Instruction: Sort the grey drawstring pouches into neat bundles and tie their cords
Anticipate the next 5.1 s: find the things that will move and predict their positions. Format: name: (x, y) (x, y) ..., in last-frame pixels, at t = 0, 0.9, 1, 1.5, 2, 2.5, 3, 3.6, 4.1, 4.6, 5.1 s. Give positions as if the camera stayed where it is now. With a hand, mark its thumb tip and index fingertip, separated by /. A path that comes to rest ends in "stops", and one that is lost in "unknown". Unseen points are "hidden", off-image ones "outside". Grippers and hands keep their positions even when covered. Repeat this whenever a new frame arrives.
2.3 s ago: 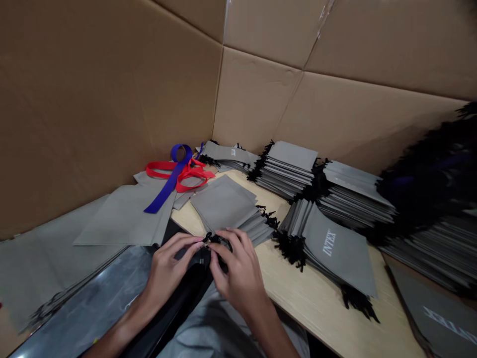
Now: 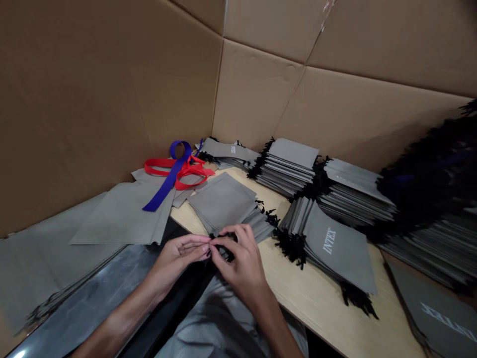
left hand: (210, 248)/(211, 241) (210, 247)/(209, 239) (209, 246)/(208, 238) (210, 247)/(209, 241) (212, 249)/(210, 243) (211, 249)/(213, 245) (205, 252)/(213, 247) (205, 254)/(210, 252) (203, 255)/(208, 253) (206, 255)/(208, 258) (214, 259)/(215, 254)
right hand: (216, 245)/(210, 243) (215, 248)/(211, 245) (215, 248)/(211, 245) (215, 248)/(213, 246) (215, 248)/(214, 248) (216, 252)/(214, 251) (217, 254)/(213, 251) (214, 256)/(210, 252) (213, 258)/(209, 254) (225, 247)/(219, 250) (226, 259)/(218, 258)

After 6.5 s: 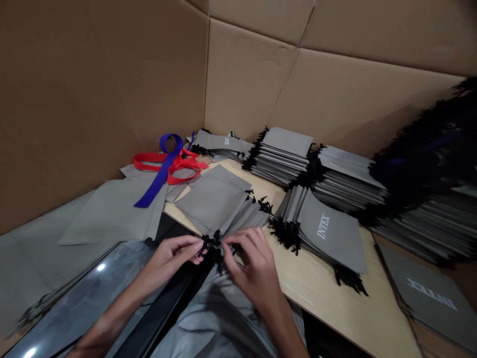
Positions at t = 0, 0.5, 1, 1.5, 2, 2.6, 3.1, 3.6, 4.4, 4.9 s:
left hand: (205, 245)/(207, 249) (205, 245)/(208, 249) (206, 247)/(208, 249) (207, 247)/(210, 249) (206, 248)/(211, 249) (205, 247)/(194, 242) (201, 245)/(190, 244) (204, 245)/(197, 243) (205, 247)/(191, 243) (212, 245)/(192, 239)
right hand: (230, 245)/(225, 246) (212, 249)/(209, 249) (213, 247)/(211, 246) (214, 248)/(210, 246) (216, 249)/(213, 248) (214, 250)/(212, 249) (207, 248)/(210, 247) (212, 250)/(209, 248) (214, 251)/(209, 248) (213, 246)/(212, 242)

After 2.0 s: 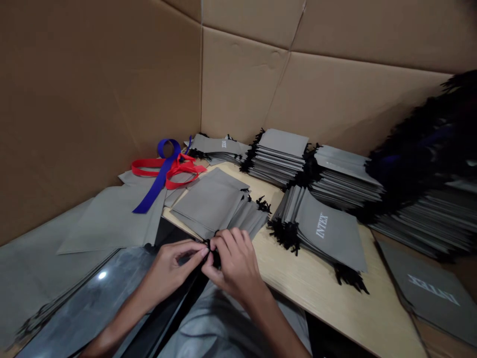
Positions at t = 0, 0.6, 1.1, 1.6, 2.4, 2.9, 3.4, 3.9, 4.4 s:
left hand: (205, 252)/(210, 253) (204, 251)/(193, 247) (200, 249)/(189, 249) (203, 249)/(196, 247) (204, 251)/(190, 247) (210, 249)/(191, 243) (210, 238)/(190, 239) (206, 234)/(197, 230) (203, 234)/(204, 232)
right hand: (215, 253)/(212, 252) (213, 254)/(211, 253) (206, 251)/(209, 251) (211, 254)/(208, 252) (214, 254)/(208, 252) (212, 250)/(210, 246) (212, 243)/(211, 241) (210, 237)/(211, 236) (213, 242)/(211, 239)

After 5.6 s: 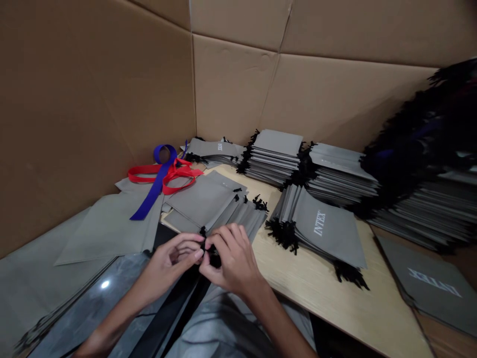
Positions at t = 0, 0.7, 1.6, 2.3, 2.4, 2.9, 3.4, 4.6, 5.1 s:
left hand: (201, 251)/(203, 241) (190, 250)/(187, 244) (197, 251)/(197, 239) (191, 250)/(195, 245) (190, 252)/(194, 246) (191, 252)/(191, 243) (191, 253)/(193, 251) (190, 258)/(190, 250) (190, 260)/(193, 255)
right hand: (210, 251)/(207, 248) (202, 247)/(198, 239) (201, 245)/(199, 243) (201, 246)/(200, 246) (201, 245)/(199, 246) (199, 244)/(196, 243) (206, 247)/(201, 248) (199, 247)/(194, 243) (201, 247)/(200, 251)

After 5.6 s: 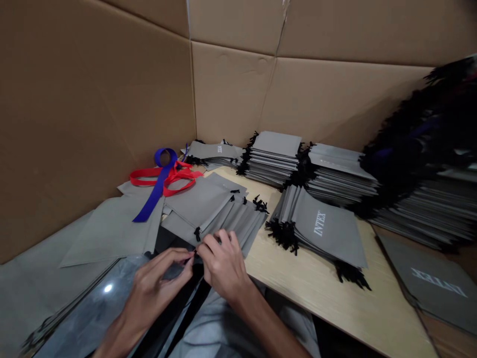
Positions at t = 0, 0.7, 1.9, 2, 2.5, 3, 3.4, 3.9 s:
left hand: (190, 263)/(192, 259) (185, 254)/(183, 258) (183, 255)/(182, 247) (182, 260)/(182, 251) (217, 270)/(215, 266) (236, 274)/(226, 279) (238, 272)/(236, 278) (234, 266)/(233, 282)
right hand: (204, 250)/(201, 255) (200, 248)/(200, 250) (251, 256)/(241, 246) (256, 257)/(247, 247) (255, 256)/(245, 249) (247, 267)/(236, 261) (243, 289)/(235, 263) (234, 294)/(232, 263)

